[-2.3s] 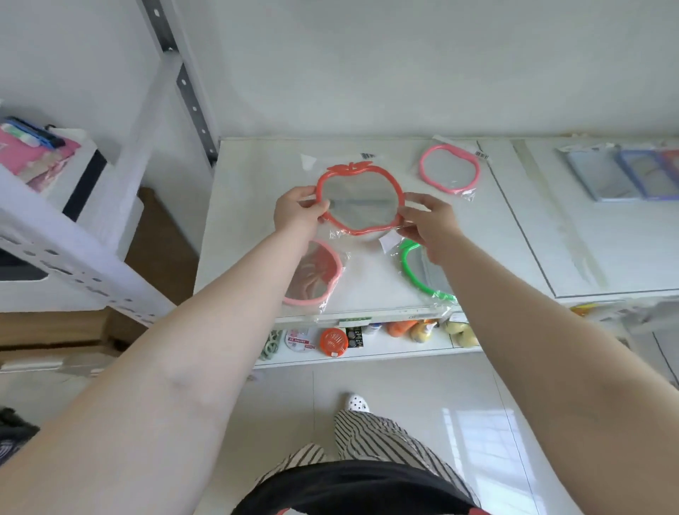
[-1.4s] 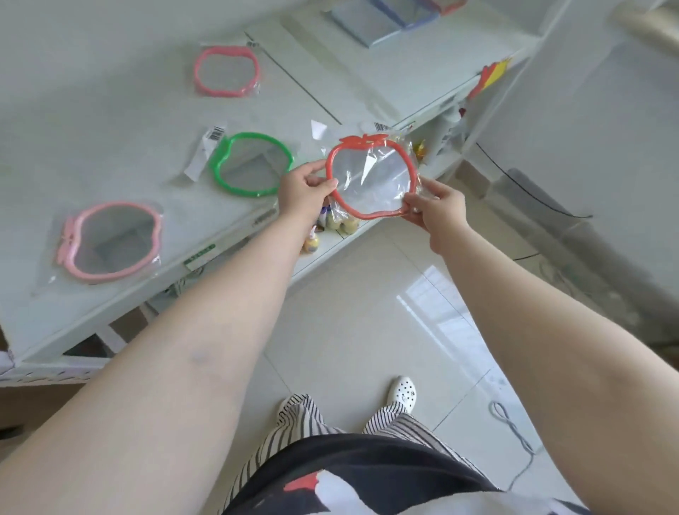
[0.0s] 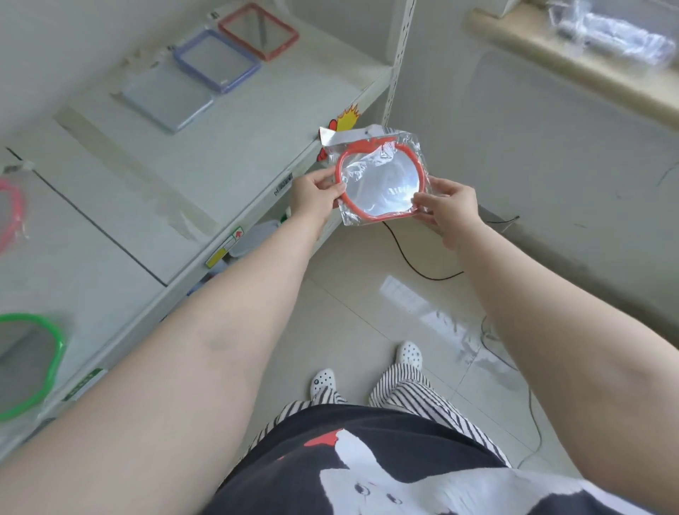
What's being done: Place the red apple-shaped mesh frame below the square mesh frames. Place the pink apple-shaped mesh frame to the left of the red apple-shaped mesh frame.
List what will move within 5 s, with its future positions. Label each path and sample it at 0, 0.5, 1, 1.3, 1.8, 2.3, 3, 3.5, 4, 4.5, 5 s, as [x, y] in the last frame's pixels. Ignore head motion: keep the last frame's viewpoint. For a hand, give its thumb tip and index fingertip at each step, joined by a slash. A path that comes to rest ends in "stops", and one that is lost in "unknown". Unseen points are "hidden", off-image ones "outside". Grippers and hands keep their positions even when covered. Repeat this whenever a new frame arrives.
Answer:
red apple-shaped frame: [381, 179] [402, 114] [369, 79] [344, 58] [323, 70] stops
left hand: [343, 188]/[339, 167] [373, 127]/[360, 112] [345, 90]/[334, 76] [324, 71]/[311, 58] [306, 82]/[294, 75] [306, 84]/[295, 76] [305, 84]/[291, 80] [303, 81]/[289, 85] [308, 84]/[286, 76] [260, 170]/[238, 157] [150, 352]/[116, 336]
right hand: [413, 202]/[421, 181] [439, 120]/[438, 104] [404, 81]/[400, 68] [378, 59]/[375, 44] [354, 63]/[347, 52] [352, 66]/[346, 55] [351, 65]/[351, 57] [352, 62]/[354, 51] [332, 59]/[322, 45] [285, 138]/[266, 126] [202, 291]/[179, 280]

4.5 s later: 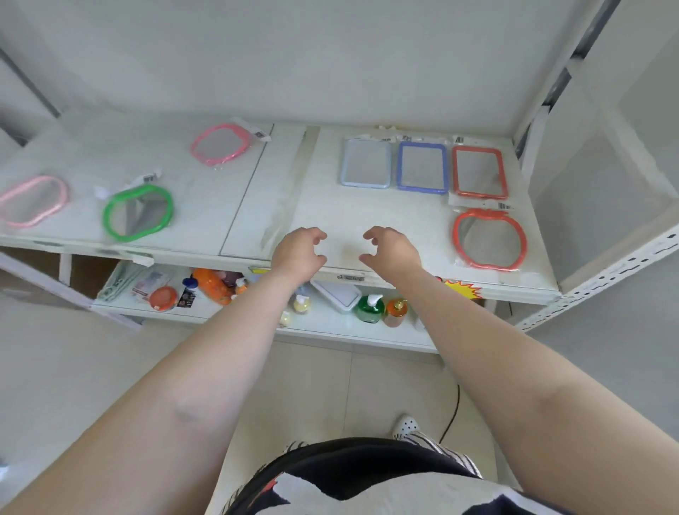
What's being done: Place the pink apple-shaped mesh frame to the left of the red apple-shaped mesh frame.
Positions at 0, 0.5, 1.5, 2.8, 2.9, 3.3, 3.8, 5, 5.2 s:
light pink apple-shaped frame: [32, 201] [32, 201] [32, 201] [29, 198] [19, 195] outside [21, 246] [274, 328] [312, 305]
left hand: [320, 255]/[323, 234] [133, 279]/[139, 254] [43, 225]/[46, 211] outside outside outside outside/[1, 217] [249, 297]/[262, 283] [288, 276]/[294, 264]
right hand: [364, 254]/[366, 235] [193, 281]/[199, 262] [85, 214]/[92, 201] [49, 202]/[66, 191] [39, 202]/[57, 189] outside/[22, 212] [12, 274]/[20, 270] [269, 371]/[280, 373] [310, 347]/[324, 349]

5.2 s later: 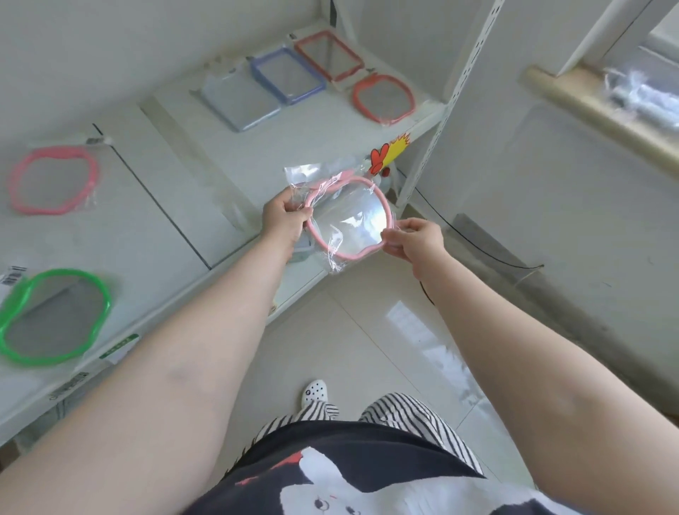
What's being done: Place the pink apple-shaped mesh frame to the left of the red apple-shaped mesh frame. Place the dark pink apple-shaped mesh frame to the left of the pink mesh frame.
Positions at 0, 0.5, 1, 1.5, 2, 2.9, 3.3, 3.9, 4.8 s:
light pink apple-shaped frame: [348, 217] [363, 156] [347, 131] [335, 128] [334, 132] [335, 126] stops
left hand: [310, 213]/[312, 196] [327, 159]/[322, 141] [312, 133]/[299, 116] [304, 126]/[287, 117] [304, 124]/[285, 127] [359, 134]/[303, 121] [354, 122]/[310, 113] [307, 179]/[291, 165] [138, 294]/[120, 266]
right hand: [383, 237]/[389, 232] [397, 165]/[403, 161] [382, 135]/[384, 133] [367, 127]/[368, 123] [379, 120]/[379, 116] [378, 121]/[395, 109] [380, 109]/[389, 92] [336, 157]/[324, 138] [204, 254]/[190, 232]

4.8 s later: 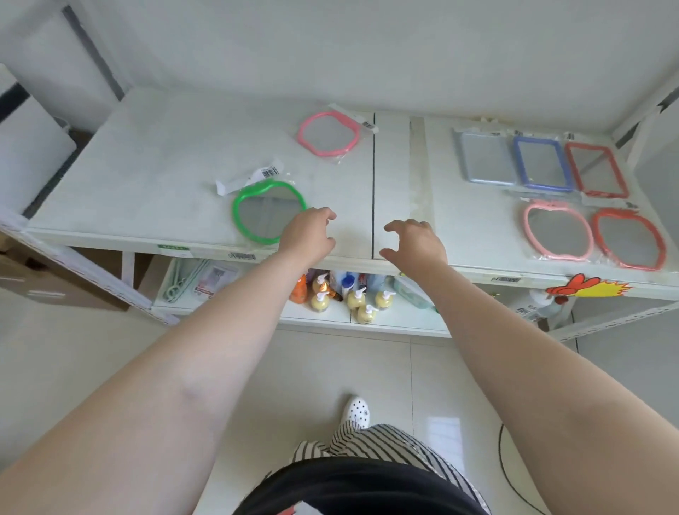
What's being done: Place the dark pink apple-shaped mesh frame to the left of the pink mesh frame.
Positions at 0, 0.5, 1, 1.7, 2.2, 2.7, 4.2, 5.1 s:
dark pink apple-shaped frame: [329, 134] [329, 134] [329, 134] [329, 134] [321, 134] [287, 183] [443, 346] [496, 233]
left hand: [329, 239]/[332, 214] [287, 188]/[291, 168] [277, 145]/[284, 132] [296, 132]/[292, 119] [289, 142]/[292, 133] [254, 152]/[255, 146] [426, 308]/[424, 295] [475, 204]/[467, 198]
right hand: [385, 247]/[388, 225] [347, 187]/[351, 168] [325, 167]/[339, 155] [335, 151]/[349, 158] [328, 147]/[344, 150] [288, 212]/[299, 205] [468, 402]/[481, 400] [531, 259]/[540, 257]

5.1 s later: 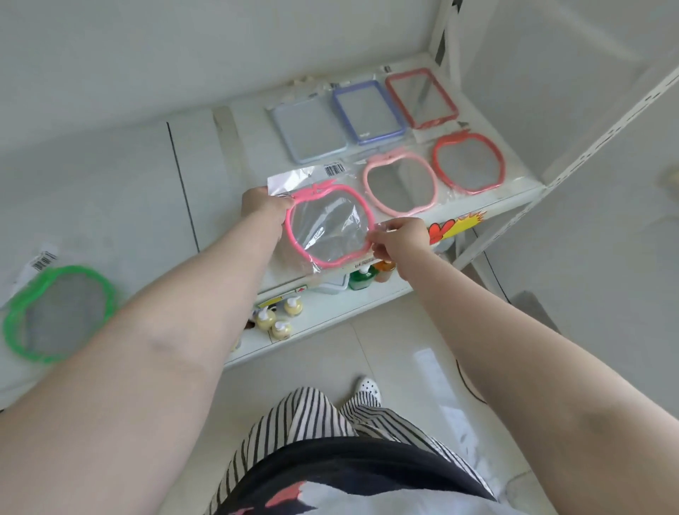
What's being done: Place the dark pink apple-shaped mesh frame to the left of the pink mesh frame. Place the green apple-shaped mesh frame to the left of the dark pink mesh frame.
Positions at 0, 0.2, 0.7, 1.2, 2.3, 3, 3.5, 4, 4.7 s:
dark pink apple-shaped frame: [330, 224] [325, 216] [328, 210] stops
left hand: [296, 201]/[288, 196] [290, 192]/[283, 189] [300, 188]/[292, 186] [301, 188]/[291, 186] [297, 189]/[276, 190] [251, 244]/[237, 223] [104, 361]/[99, 331] outside outside
right hand: [370, 241]/[374, 239] [365, 236]/[371, 232] [367, 223]/[371, 222] [365, 225]/[375, 222] [363, 218]/[373, 219] [310, 232]/[318, 224] [195, 320]/[204, 297] [71, 398]/[84, 365] [85, 314]/[119, 284]

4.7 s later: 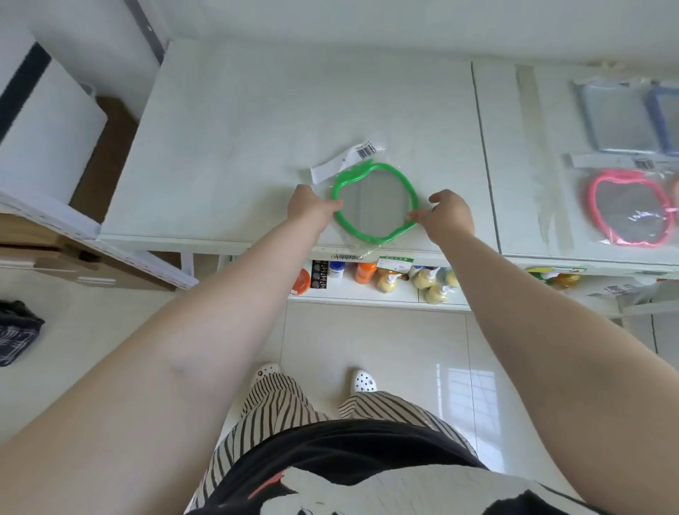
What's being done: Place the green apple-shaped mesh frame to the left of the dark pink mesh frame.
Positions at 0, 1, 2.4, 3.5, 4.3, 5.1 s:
green apple-shaped frame: [375, 202] [446, 319] [565, 228] [554, 199] stops
left hand: [341, 199]/[312, 193] [425, 280]/[423, 275] [529, 198]/[526, 185] [518, 175]/[513, 168] [571, 186]/[547, 148] [569, 217]/[543, 167]
right hand: [410, 211]/[431, 198] [473, 366]/[481, 376] [601, 267]/[612, 271] [585, 228]/[598, 230] [646, 214]/[650, 216] [615, 227]/[638, 219]

